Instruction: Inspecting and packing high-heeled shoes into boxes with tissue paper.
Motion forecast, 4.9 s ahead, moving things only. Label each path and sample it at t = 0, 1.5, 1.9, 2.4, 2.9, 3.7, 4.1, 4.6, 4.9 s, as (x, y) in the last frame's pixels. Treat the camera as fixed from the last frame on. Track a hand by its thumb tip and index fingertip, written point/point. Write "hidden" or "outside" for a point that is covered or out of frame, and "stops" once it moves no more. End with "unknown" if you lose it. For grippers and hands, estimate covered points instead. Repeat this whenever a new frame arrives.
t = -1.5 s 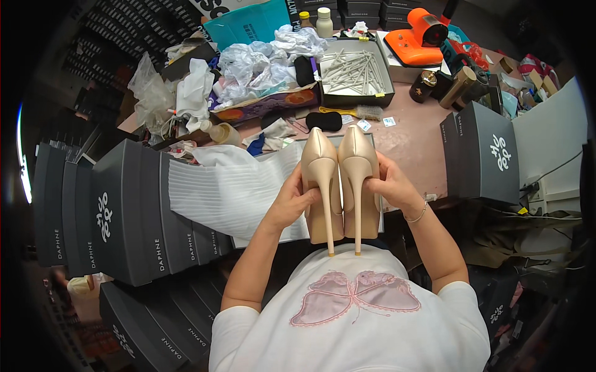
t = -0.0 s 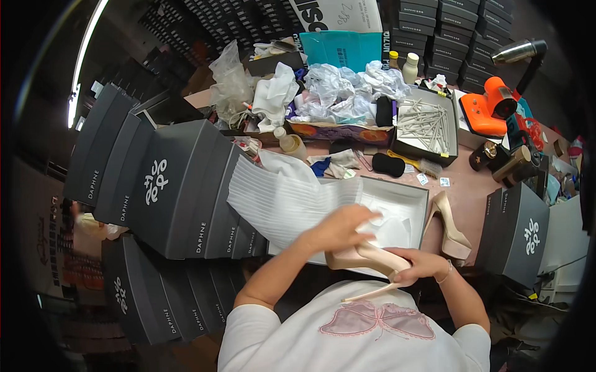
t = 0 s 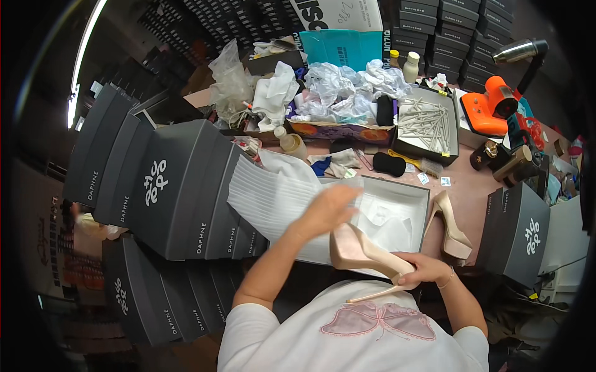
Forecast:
beige high-heeled shoe: (371, 258) (433, 235) (426, 240) (370, 254) (395, 235) (375, 225) (377, 206) (390, 212) (391, 210)
white fabric shoe bag: (289, 170) (301, 199) (300, 202) (302, 216) (331, 161) (339, 160) (370, 192) (389, 206) (386, 202)
left hand: (354, 210)/(360, 190) (279, 176)/(280, 171) (268, 214)/(270, 208) (332, 168)/(326, 164) (319, 168)/(319, 162) (337, 187)/(339, 180) (378, 242)/(390, 232) (399, 276)/(408, 269) (403, 276)/(411, 268)
right hand: (398, 284)/(387, 257) (438, 272)/(435, 250) (435, 272)/(431, 250) (417, 294)/(389, 264) (415, 271)/(403, 245) (409, 234)/(381, 233) (385, 231)/(378, 215) (381, 213)/(382, 195) (376, 215)/(380, 196)

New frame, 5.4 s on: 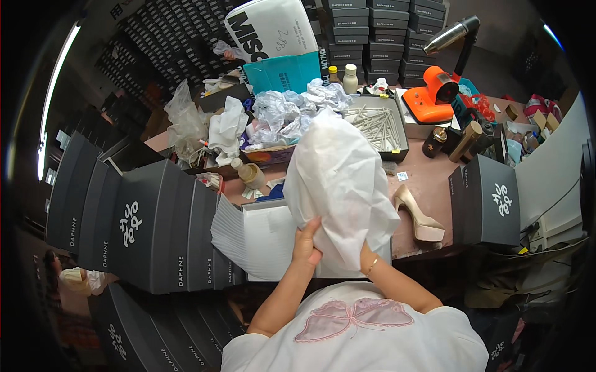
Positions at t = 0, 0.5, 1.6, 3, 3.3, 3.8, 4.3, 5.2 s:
beige high-heeled shoe: (340, 191) (370, 210) (406, 219) (354, 244) stops
beige high-heeled shoe: (418, 217) (418, 217) (418, 217) (413, 210) (421, 212) (413, 215) (419, 220) (394, 223)
white fabric shoe bag: (340, 186) (367, 208) (404, 218) (354, 247) stops
white fabric shoe bag: (338, 238) (338, 238) (360, 236) (324, 189) (333, 185) (366, 188) (350, 188) (350, 185)
left hand: (315, 218)/(311, 209) (356, 255)/(343, 224) (340, 232)/(337, 221) (293, 218)/(291, 214) (289, 212)/(289, 209) (316, 208)/(312, 205) (330, 184)/(327, 177) (364, 206)/(367, 197)
right hand: (329, 239)/(338, 210) (381, 215)/(374, 201) (414, 235)/(401, 225) (409, 216)/(418, 201) (425, 220)/(428, 210) (427, 220)/(433, 205) (438, 248)/(432, 236) (426, 229)/(403, 223)

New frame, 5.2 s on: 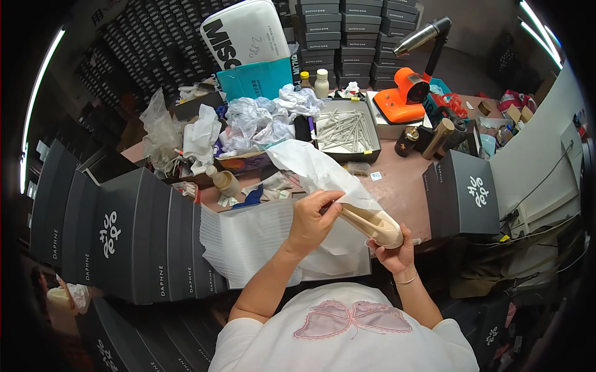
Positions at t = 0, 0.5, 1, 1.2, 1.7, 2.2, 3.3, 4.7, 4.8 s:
beige high-heeled shoe: (331, 253) (331, 253) (326, 229) (323, 243) (321, 239) (341, 224) (325, 235) (318, 237) (318, 236)
beige high-heeled shoe: (371, 221) (383, 212) (414, 215) (405, 220) stops
white fabric shoe bag: (331, 255) (331, 255) (326, 229) (325, 245) (323, 241) (341, 223) (325, 235) (318, 237) (318, 236)
white fabric shoe bag: (321, 175) (381, 200) (413, 209) (403, 212) (416, 190) stops
ribbed white tissue paper: (251, 242) (251, 242) (251, 242) (251, 242) (257, 233) (347, 220) (361, 224) (338, 237) (339, 234)
left hand: (339, 204)/(341, 195) (397, 266)/(406, 255) (347, 259)/(358, 242) (323, 253)/(334, 244) (330, 249)/(336, 244) (329, 233)/(345, 221) (295, 237)/(287, 220) (233, 266)/(250, 265) (252, 251)/(272, 246)
right hand: (404, 224)/(380, 220) (407, 223)/(396, 209) (407, 224)/(408, 220) (401, 251)/(406, 247) (360, 235)/(362, 231) (430, 192)/(430, 192) (340, 247)/(345, 228) (324, 259)/(327, 249) (324, 260)/(328, 249)

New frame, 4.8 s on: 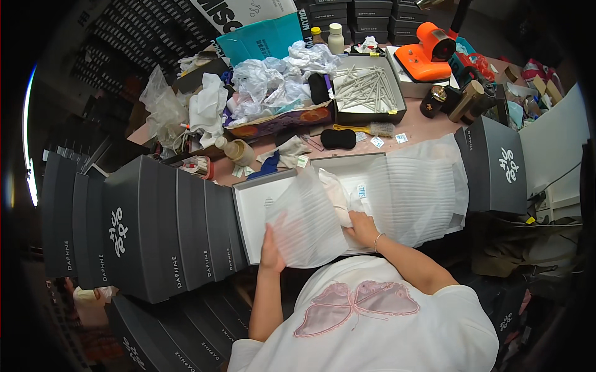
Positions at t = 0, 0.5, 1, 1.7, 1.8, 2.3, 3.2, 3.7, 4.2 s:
beige high-heeled shoe: (430, 182) (430, 182) (430, 182) (439, 171) (445, 157) (381, 155) (286, 217) (285, 196) (325, 175)
white fabric shoe bag: (438, 153) (438, 153) (448, 174) (448, 164) (455, 147) (393, 158) (283, 241) (272, 208) (323, 194)
ribbed white tissue paper: (363, 206) (393, 194) (398, 202) (396, 204) (402, 207) (378, 224) stops
left hand: (269, 227)/(291, 219) (352, 220)/(348, 198) (359, 220)/(355, 190) (400, 218)/(392, 213) (408, 199)/(404, 198) (411, 190)/(435, 188) (282, 196)/(296, 173) (285, 183)/(303, 155) (291, 145)/(286, 126)
right hand: (346, 230)/(350, 218) (367, 232)/(368, 222) (450, 226)/(461, 220) (485, 119)/(482, 116) (493, 89)/(487, 90) (455, 106)/(436, 107) (344, 252)/(341, 264) (346, 229)/(343, 238) (339, 207)/(343, 181)

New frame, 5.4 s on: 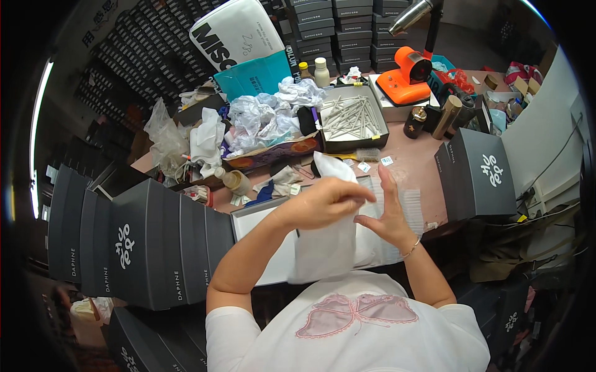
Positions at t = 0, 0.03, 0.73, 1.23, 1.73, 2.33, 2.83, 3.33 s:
beige high-heeled shoe: (331, 219) (334, 219) (353, 191) (368, 245) (373, 263) (349, 212) (341, 210) (346, 215)
white fabric shoe bag: (326, 228) (329, 231) (353, 194) (366, 248) (368, 263) (350, 214) (341, 213) (344, 222)
left hand: (357, 200)/(370, 192) (360, 214)/(374, 208) (331, 212)/(333, 198) (359, 252)/(354, 212) (378, 292)/(377, 248) (328, 197)/(344, 200) (323, 208)/(339, 209) (344, 232)/(334, 210)
right hand: (357, 222)/(373, 177) (355, 217)/(371, 168) (377, 190)/(376, 184) (371, 248)/(361, 237) (377, 258)/(373, 254) (347, 260)/(345, 228) (344, 238)/(334, 220) (359, 235)/(354, 230)

